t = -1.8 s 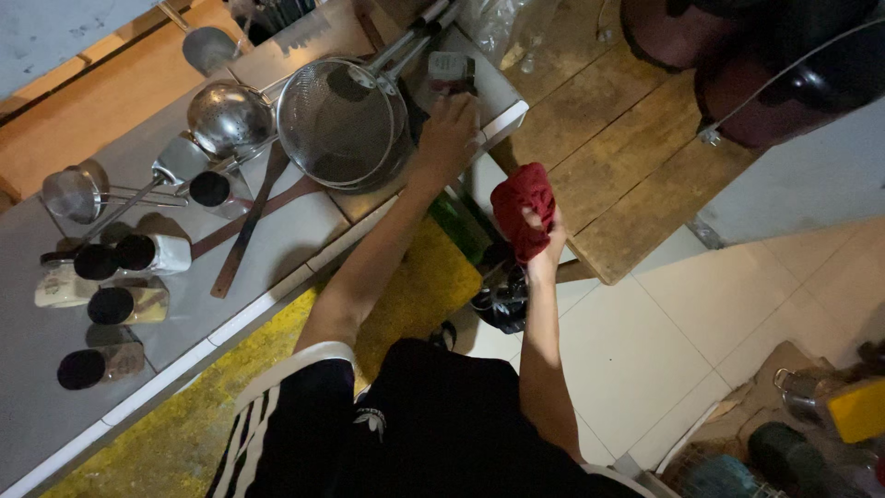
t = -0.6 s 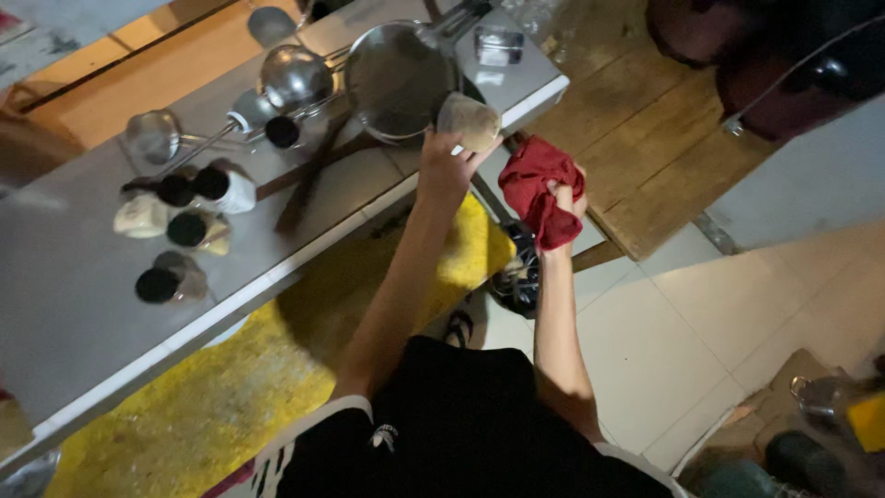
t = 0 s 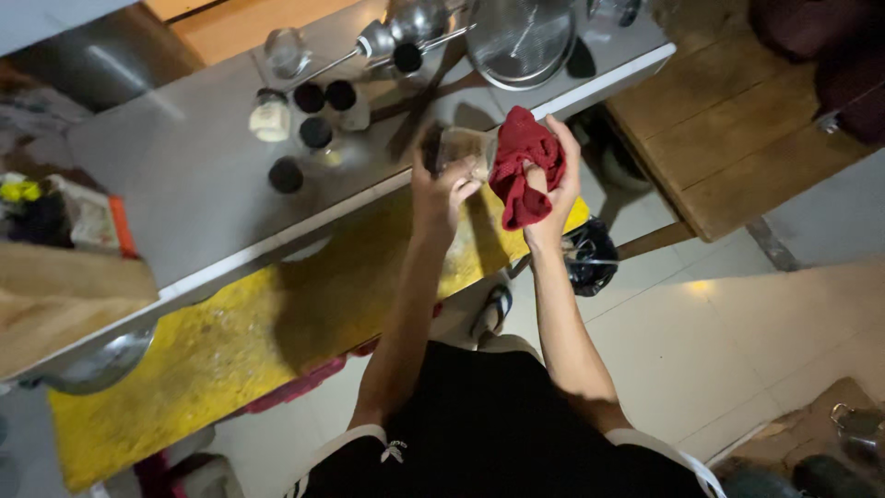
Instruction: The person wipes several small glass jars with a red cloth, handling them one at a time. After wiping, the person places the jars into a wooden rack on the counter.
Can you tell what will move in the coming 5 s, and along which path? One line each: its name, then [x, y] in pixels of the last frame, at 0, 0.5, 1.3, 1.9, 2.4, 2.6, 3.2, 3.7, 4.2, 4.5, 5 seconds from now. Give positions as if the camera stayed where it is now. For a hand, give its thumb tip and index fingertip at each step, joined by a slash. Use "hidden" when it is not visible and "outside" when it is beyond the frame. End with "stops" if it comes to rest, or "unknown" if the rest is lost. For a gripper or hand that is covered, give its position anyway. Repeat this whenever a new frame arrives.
red cloth: [526, 163] [405, 220] [394, 211] [385, 216] [333, 249] [343, 257] [358, 282] [346, 277] [373, 243] [347, 252] [391, 222]
black-lidded glass jar of beige powder: [460, 151] [378, 221] [360, 211] [339, 208] [320, 234] [316, 253] [329, 258] [312, 275] [321, 238] [323, 234] [328, 252]
left hand: [468, 164]/[441, 132] [389, 215]/[366, 197] [367, 208]/[345, 197] [360, 208]/[320, 199] [334, 239]/[313, 218] [339, 259]/[311, 235] [345, 259]/[321, 241] [335, 290]/[311, 254] [335, 244]/[311, 216] [339, 239]/[316, 212] [346, 264]/[325, 223]
right hand: [531, 166]/[550, 124] [402, 226]/[399, 184] [383, 208]/[380, 189] [379, 179]/[372, 180] [325, 248]/[326, 227] [334, 245]/[335, 216] [361, 260]/[367, 241] [342, 264]/[343, 237] [381, 218]/[378, 194] [351, 248]/[360, 221] [389, 177]/[375, 186]

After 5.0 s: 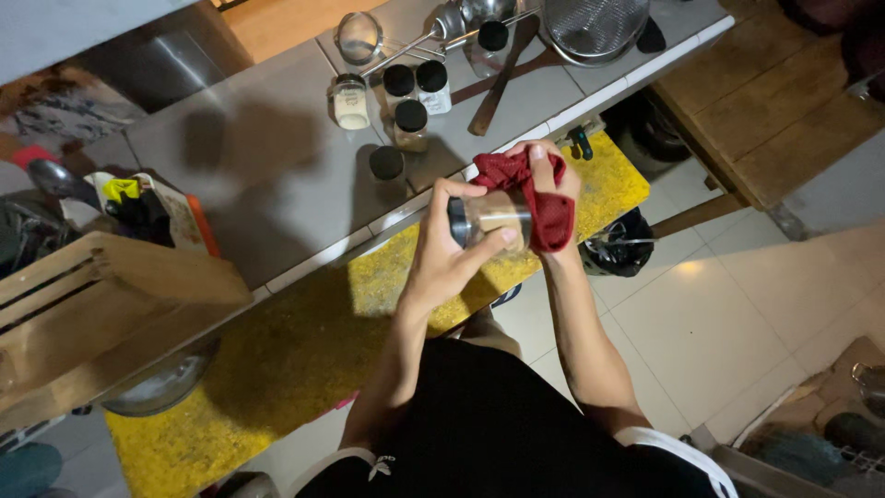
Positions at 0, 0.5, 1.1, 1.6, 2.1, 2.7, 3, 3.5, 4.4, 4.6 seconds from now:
red cloth: [532, 191] [496, 193] [495, 186] [499, 185] [488, 227] [478, 211] [484, 216] [493, 213] [478, 242] [462, 258]
black-lidded glass jar of beige powder: [489, 221] [448, 203] [444, 214] [458, 225] [438, 213] [435, 205] [445, 197] [452, 206] [434, 229] [422, 229]
left hand: [512, 232]/[480, 192] [446, 182]/[436, 175] [449, 201]/[433, 185] [437, 244]/[426, 181] [403, 214]/[418, 185] [431, 198]/[422, 165] [443, 186]/[435, 159] [456, 198]/[436, 169] [430, 221]/[416, 194] [418, 218]/[404, 192]
right hand: [537, 143]/[513, 154] [501, 199]/[500, 162] [494, 176]/[493, 167] [516, 169]/[500, 169] [490, 211]/[483, 197] [458, 225]/[467, 198] [462, 236]/[475, 212] [486, 210]/[486, 183] [479, 237]/[477, 215] [458, 270]/[460, 244]

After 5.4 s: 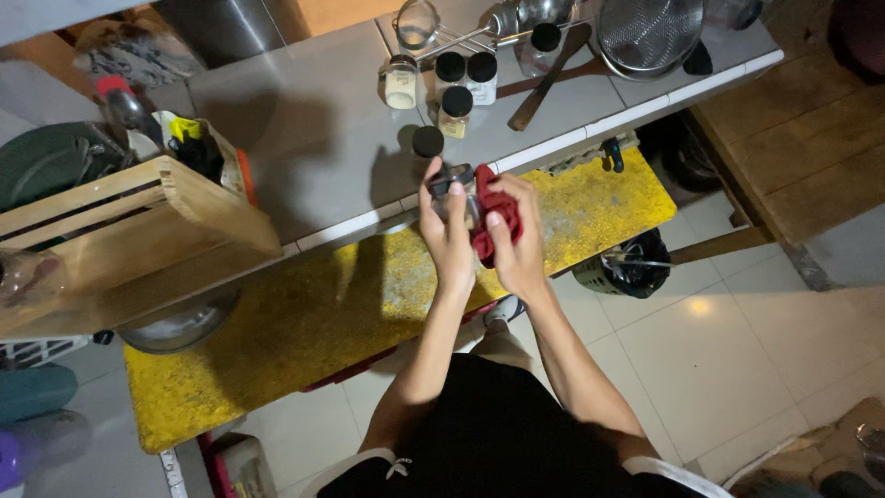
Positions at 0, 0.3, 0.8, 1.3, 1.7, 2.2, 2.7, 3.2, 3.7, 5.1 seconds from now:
red cloth: [495, 216] [497, 222] [515, 215] [498, 231] [504, 217] [494, 214] [529, 187] [496, 213] [511, 196] [483, 238]
black-lidded glass jar of beige powder: [455, 199] [459, 191] [473, 205] [462, 214] [468, 215] [454, 184] [483, 184] [459, 186] [471, 200] [450, 215]
left hand: [457, 187]/[440, 162] [462, 182]/[447, 155] [456, 202]/[447, 168] [448, 209]/[443, 175] [471, 205]/[457, 171] [452, 182]/[440, 154] [466, 188]/[449, 144] [466, 196]/[431, 155] [475, 207]/[446, 162] [448, 213]/[423, 177]
right hand: [491, 216]/[494, 190] [488, 235]/[496, 209] [510, 207]/[507, 187] [489, 232]/[498, 212] [510, 200]/[502, 189] [478, 221]/[496, 201] [530, 171]/[529, 160] [480, 224]/[494, 207] [514, 173]/[504, 168] [481, 230]/[492, 217]

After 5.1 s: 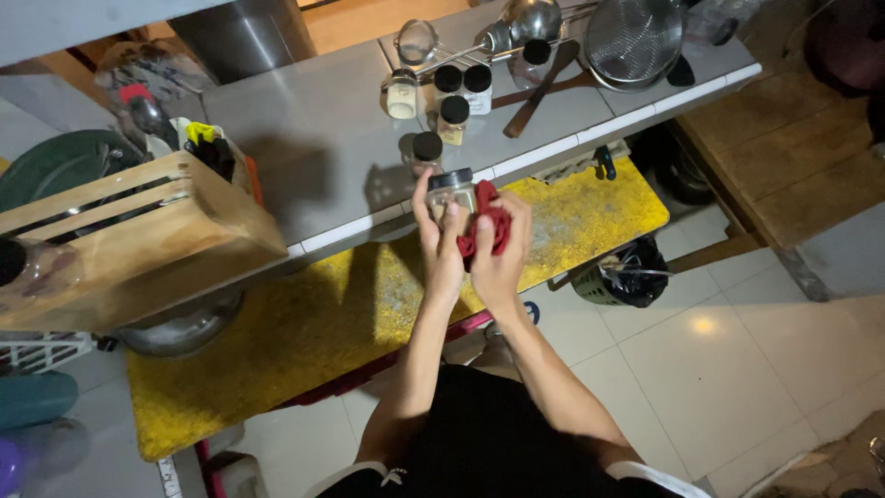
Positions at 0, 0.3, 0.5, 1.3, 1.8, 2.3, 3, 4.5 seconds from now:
red cloth: [485, 224] [486, 223] [507, 216] [507, 233] [507, 223] [524, 230] [548, 187] [533, 204]
black-lidded glass jar of beige powder: [454, 205] [460, 199] [471, 204] [471, 214] [472, 218] [493, 204] [501, 186] [499, 180]
left hand: [452, 203]/[428, 171] [460, 211]/[439, 167] [476, 213]/[451, 168] [463, 208]/[450, 176] [485, 221]/[458, 182] [496, 202]/[467, 167] [507, 189]/[477, 150] [503, 181]/[477, 148]
right hand: [483, 217]/[493, 205] [472, 231]/[486, 215] [501, 208]/[512, 193] [498, 221]/[510, 216] [491, 215]/[504, 201] [531, 206]/[527, 202] [541, 171]/[549, 159] [521, 209]/[536, 192]

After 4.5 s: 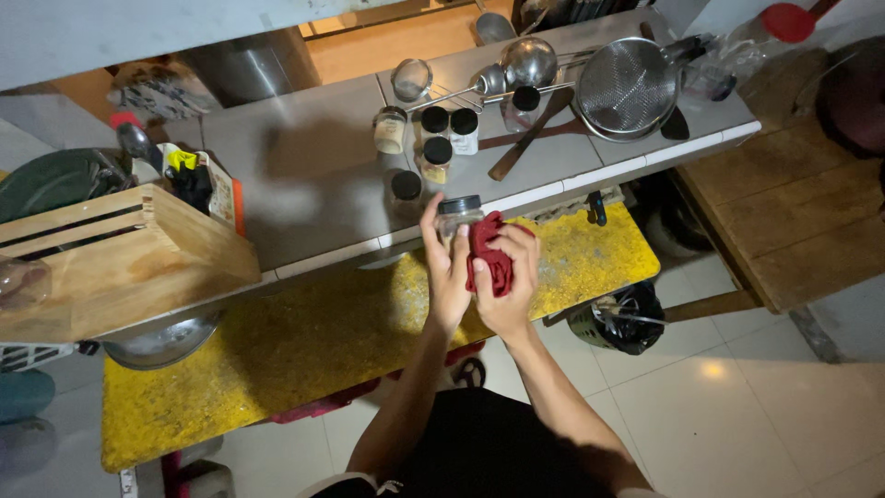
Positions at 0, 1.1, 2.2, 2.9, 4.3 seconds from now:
red cloth: [489, 256] [489, 264] [498, 265] [488, 274] [480, 258]
black-lidded glass jar of beige powder: [460, 228] [467, 236] [469, 240] [454, 246] [448, 253]
left hand: [463, 230]/[441, 195] [486, 251]/[449, 207] [484, 259]/[451, 207] [463, 250]/[433, 214] [442, 239]/[434, 217]
right hand: [478, 260]/[493, 245] [469, 276]/[481, 261] [476, 275]/[493, 260] [482, 270]/[491, 259] [463, 312]/[477, 231]

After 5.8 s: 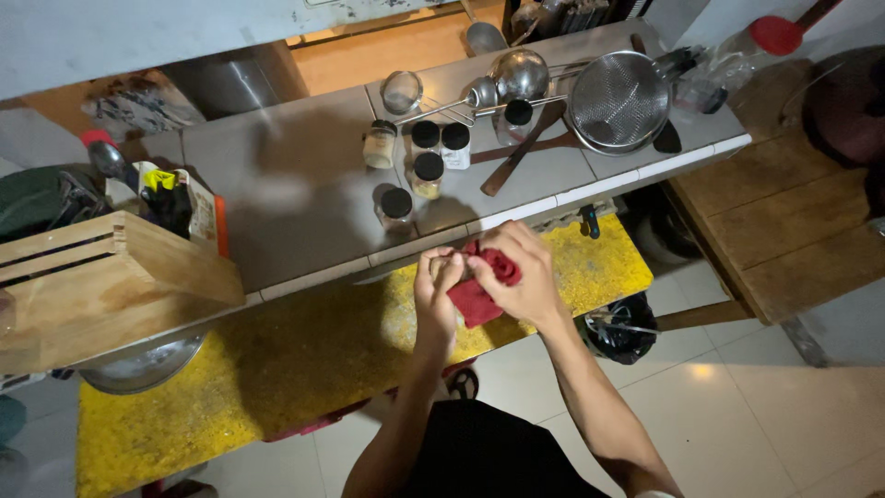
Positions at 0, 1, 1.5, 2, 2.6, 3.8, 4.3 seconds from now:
red cloth: [484, 281] [515, 284] [508, 314] [529, 294] [536, 265] [520, 315] [483, 342]
black-lidded glass jar of beige powder: [451, 268] [470, 287] [478, 278] [481, 280] [507, 316] [464, 349] [445, 326]
left hand: [453, 258]/[453, 251] [468, 275]/[463, 263] [473, 287]/[460, 268] [486, 294]/[464, 277] [499, 315]/[488, 296] [469, 339]/[453, 326] [442, 305]/[448, 299]
right hand: [472, 262]/[485, 251] [514, 251]/[509, 255] [501, 345]/[541, 277] [527, 294]/[541, 268] [532, 251]/[525, 251] [505, 308]/[496, 287] [471, 346]/[473, 322]

